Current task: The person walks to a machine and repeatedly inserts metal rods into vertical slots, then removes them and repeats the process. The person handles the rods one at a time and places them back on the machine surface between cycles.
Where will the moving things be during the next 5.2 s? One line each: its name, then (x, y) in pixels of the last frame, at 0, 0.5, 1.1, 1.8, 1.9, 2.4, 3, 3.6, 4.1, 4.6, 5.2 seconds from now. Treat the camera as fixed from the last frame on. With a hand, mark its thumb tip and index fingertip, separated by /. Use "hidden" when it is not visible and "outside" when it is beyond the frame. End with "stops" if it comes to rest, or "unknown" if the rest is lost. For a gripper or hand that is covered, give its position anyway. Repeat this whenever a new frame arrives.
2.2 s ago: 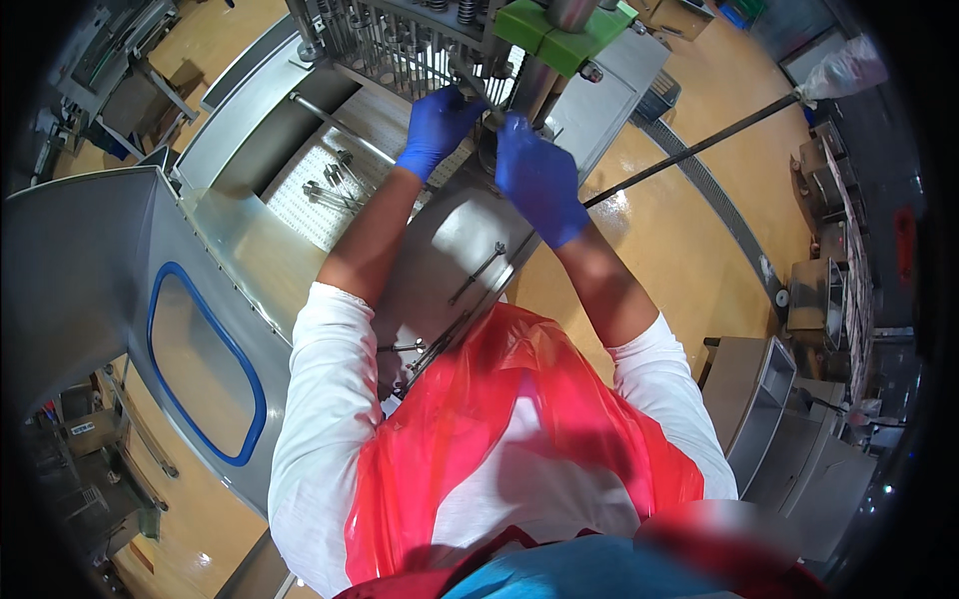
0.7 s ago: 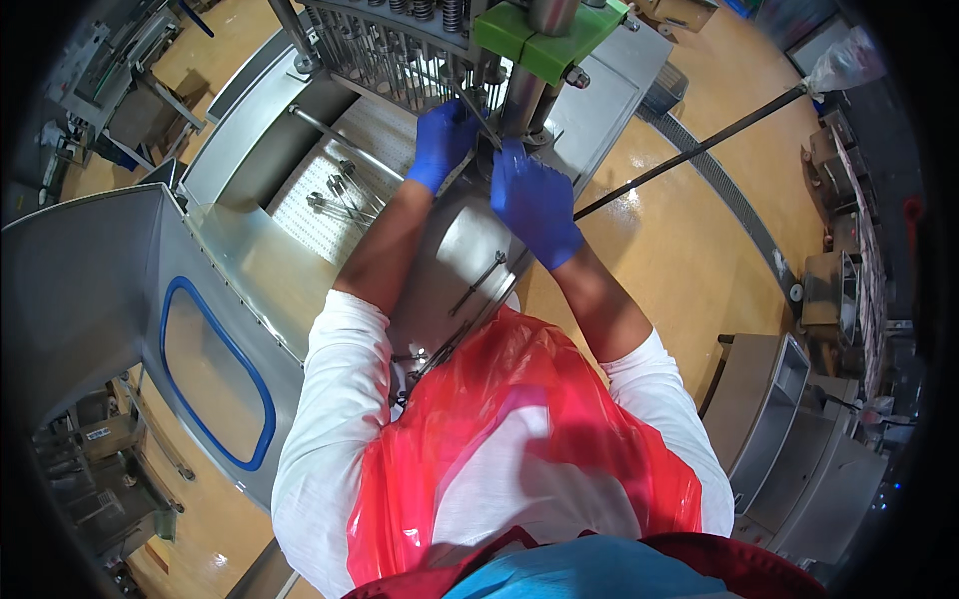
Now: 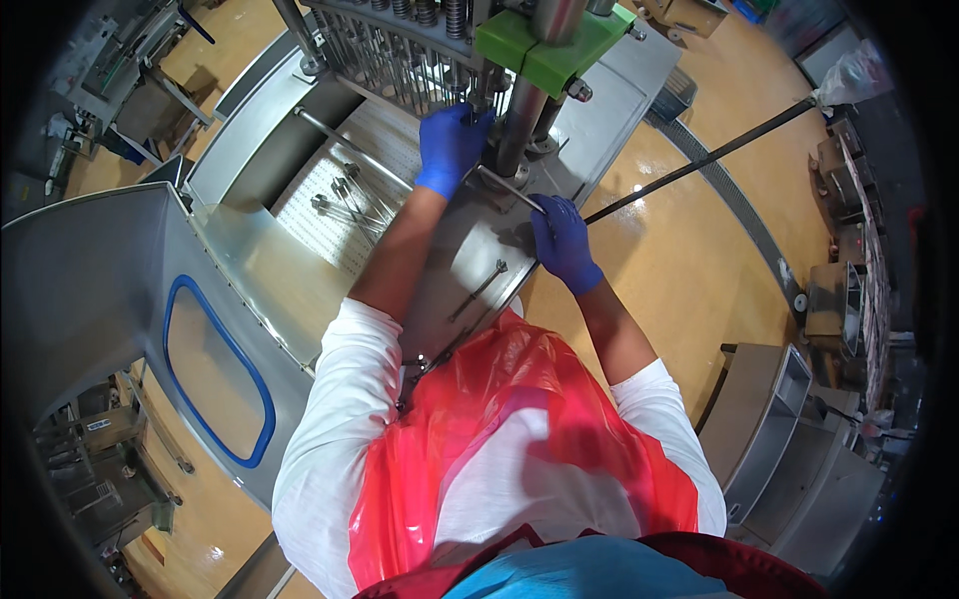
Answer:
flat metal bar tool: (509, 190) (496, 226) (496, 226) (482, 96) (480, 120) (479, 122) (518, 173) (511, 180) (512, 174) (491, 205) (498, 225)
metal needle rod with round head: (472, 105) (474, 105) (473, 106) (474, 102) (470, 96) (465, 109) (471, 107) (456, 110) (312, 53) (401, 77) (458, 97)
left hand: (491, 115)/(472, 121) (489, 116)/(474, 124) (488, 117)/(470, 121) (486, 117)/(482, 109) (485, 116)/(481, 110) (479, 125)/(472, 119) (481, 117)/(466, 122) (474, 119)/(462, 121) (297, 46)/(297, 39) (418, 89)/(410, 77) (465, 112)/(458, 103)
right hand: (534, 217)/(534, 201) (508, 227)/(518, 214) (509, 223)/(518, 212) (500, 153)/(510, 147) (496, 158)/(506, 157) (499, 180)/(506, 174) (536, 204)/(535, 190) (531, 210)/(532, 195) (531, 206)/(532, 192) (522, 226)/(519, 209) (483, 142)/(474, 120)

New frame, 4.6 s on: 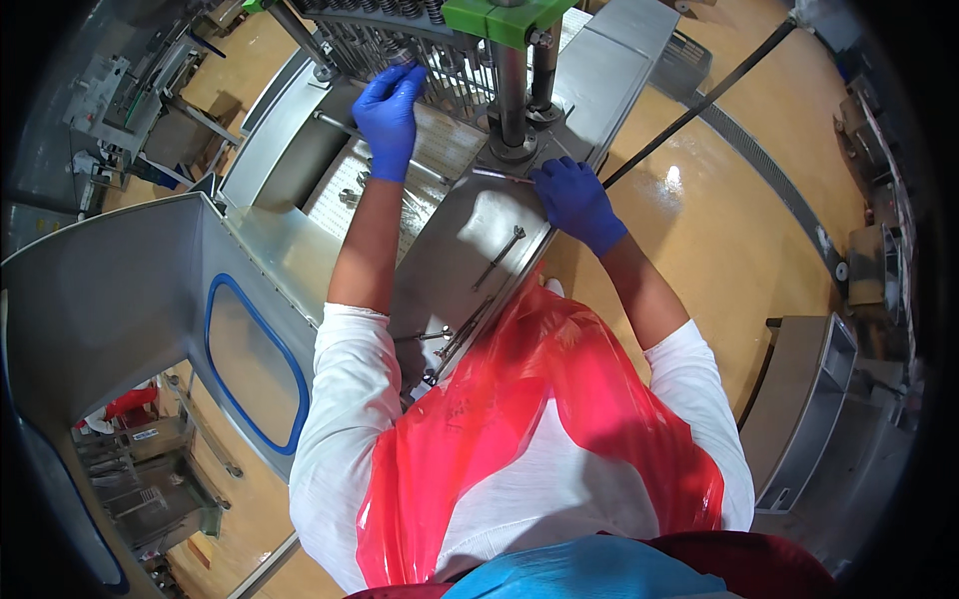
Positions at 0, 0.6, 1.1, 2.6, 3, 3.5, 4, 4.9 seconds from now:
metal needle rod with round head: (403, 64) (462, 77) hidden hidden hidden hidden hidden hidden
left hand: (420, 73)/(412, 64) (471, 91)/(462, 83) (471, 88)/(465, 78) (479, 96)/(478, 85) stops
right hand: (540, 194)/(536, 178) (479, 107)/(467, 88) (462, 69)/(459, 68) (471, 79)/(465, 77) (474, 74)/(466, 76) (475, 77)/(466, 76) (471, 82)/(469, 86) (471, 85)/(476, 85)

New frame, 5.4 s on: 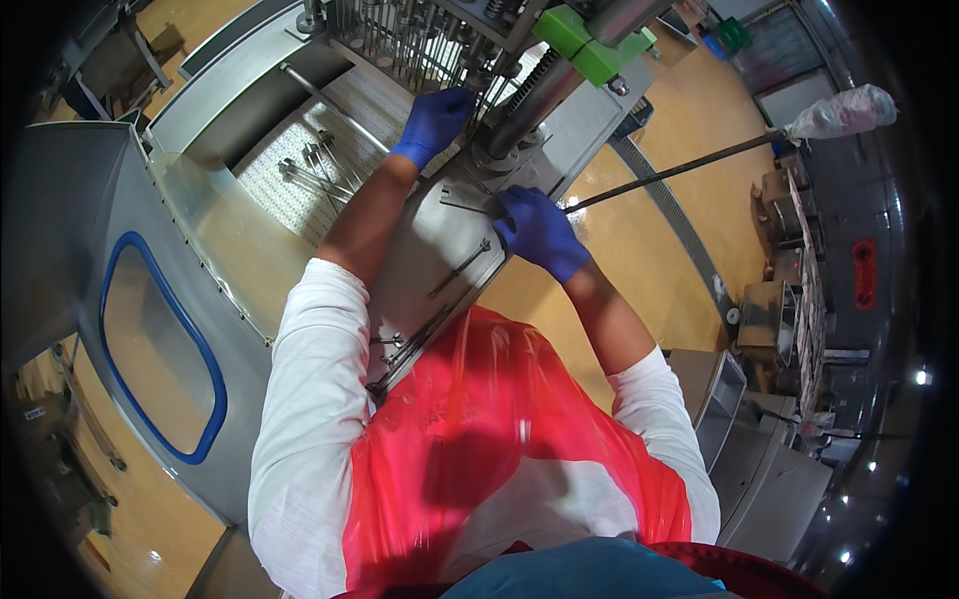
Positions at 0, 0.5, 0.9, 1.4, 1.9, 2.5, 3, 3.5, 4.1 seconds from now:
flat metal bar tool: (479, 202) (480, 143) (510, 71) (484, 91) (496, 83) (493, 107) (477, 199) stops
left hand: (468, 100)/(467, 97) (463, 105)/(466, 98) (466, 102)/(468, 95) (470, 104)/(473, 96) (471, 104)/(473, 98) (469, 112)/(468, 106) (490, 97)/(472, 93) stops
right hand: (497, 209)/(499, 193) (519, 173)/(523, 157) (516, 110)/(525, 107) (501, 124)/(510, 121) (504, 132)/(517, 131) (508, 149)/(513, 141) (506, 216)/(507, 196) (498, 213)/(501, 186) (496, 218)/(501, 188)

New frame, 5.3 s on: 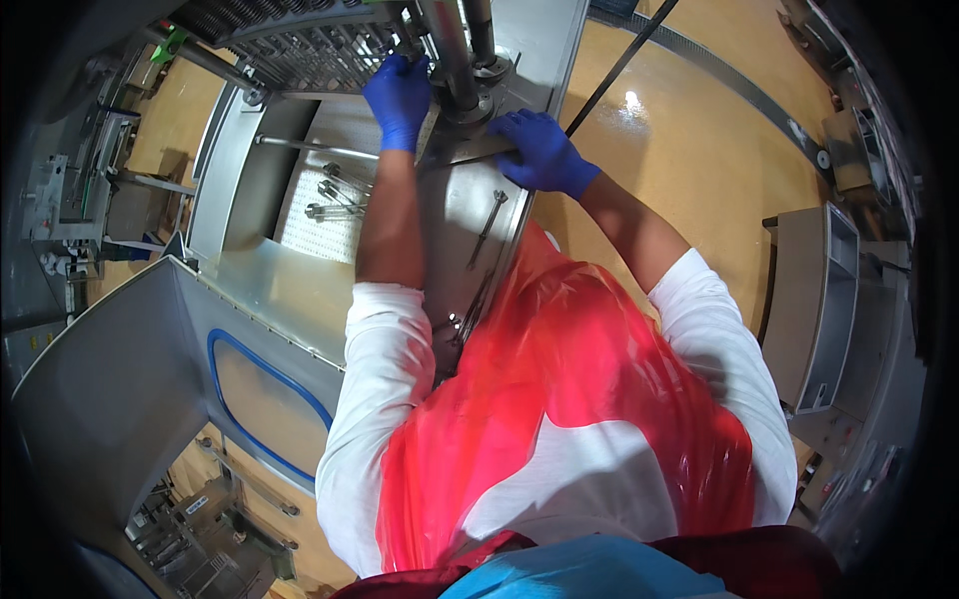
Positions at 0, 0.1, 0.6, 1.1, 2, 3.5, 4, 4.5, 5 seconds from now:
flat metal bar tool: (468, 151) (468, 152) (413, 48) (443, 100) (479, 123) (478, 157) stops
left hand: (426, 60)/(412, 74) (426, 63)/(409, 80) (430, 61)/(421, 57) (429, 74)/(415, 77) (413, 69)/(402, 67) (413, 59)/(400, 61) (418, 78)/(406, 67) (424, 80)/(422, 71) (427, 77)/(424, 71)
right hand: (503, 155)/(496, 131) (503, 154)/(496, 132) (454, 95)/(465, 88) (479, 132)/(487, 129) (505, 153)/(506, 141) (381, 53)/(372, 52) (391, 44)/(392, 46) (386, 46)/(390, 51) (390, 54)/(390, 56)

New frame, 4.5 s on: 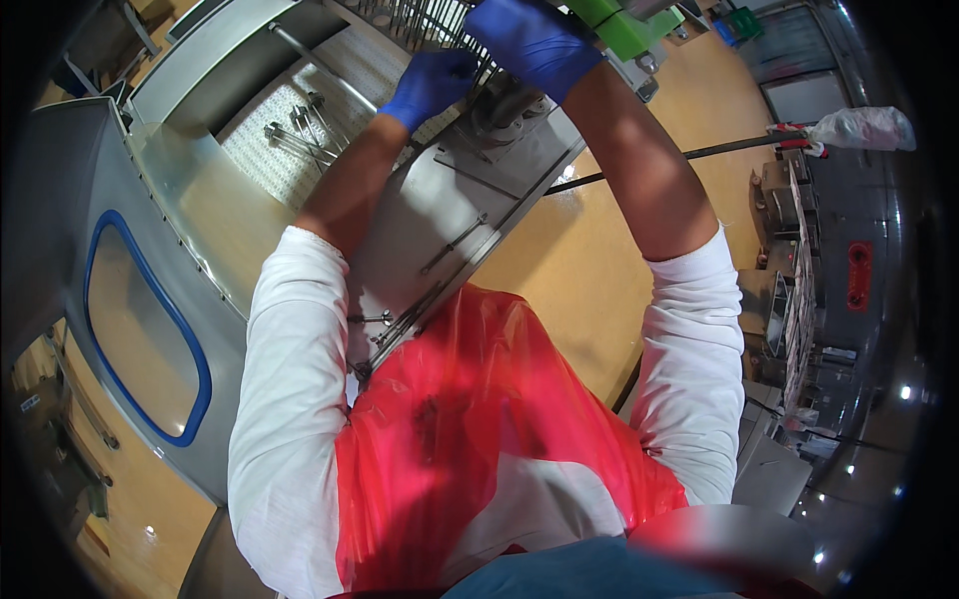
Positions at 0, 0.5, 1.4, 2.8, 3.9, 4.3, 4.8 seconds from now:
flat metal bar tool: (477, 172) (477, 172) (477, 172) (554, 30) (523, 41) (505, 64) (530, 154)
left hand: (467, 73)/(469, 64) (470, 72)/(468, 65) (489, 65)/(477, 53) (490, 65)/(475, 57) (496, 69)/(477, 56) (497, 67)/(478, 58) (492, 57)/(474, 54)
right hand: (484, 27)/(480, 33) (477, 35)/(472, 36) (478, 235)/(473, 228) (539, 87)/(548, 65) (518, 98)/(529, 98) (514, 108)/(524, 109) (539, 193)/(545, 173)

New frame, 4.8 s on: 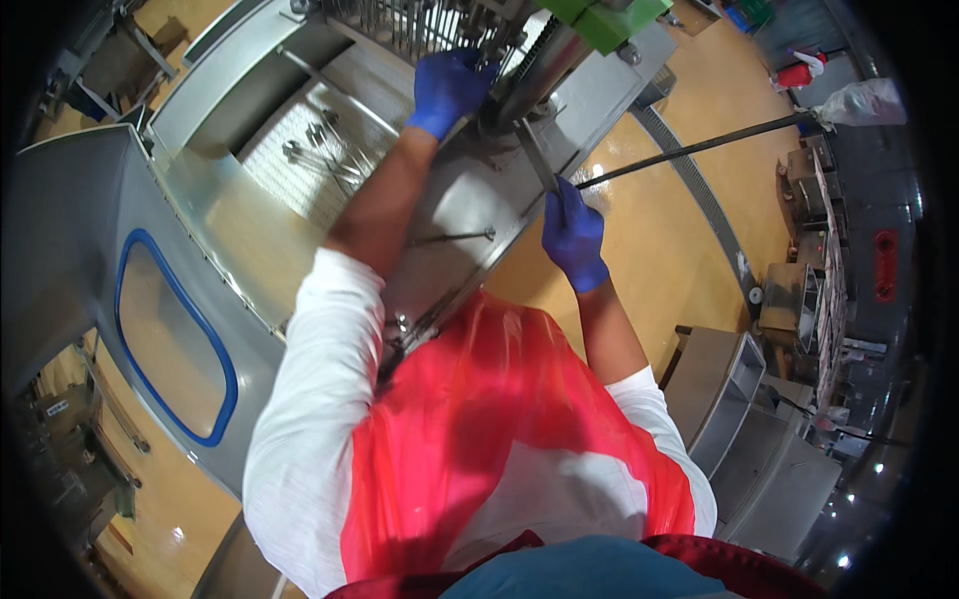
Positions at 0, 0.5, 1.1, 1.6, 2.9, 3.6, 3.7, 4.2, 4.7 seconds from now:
flat metal bar tool: (536, 156) (489, 175) (479, 168) (478, 171) (499, 71) (507, 146) (500, 141) stops
metal needle rod with round head: (485, 60) (477, 61) (481, 55) (477, 56) (477, 57) (470, 58) (473, 49) (470, 59) (465, 59)
right hand: (548, 194)/(553, 174) (524, 188)/(517, 165) (504, 179)/(507, 156) (500, 178)/(506, 157) (504, 112)/(507, 111) (520, 176)/(521, 158) stops

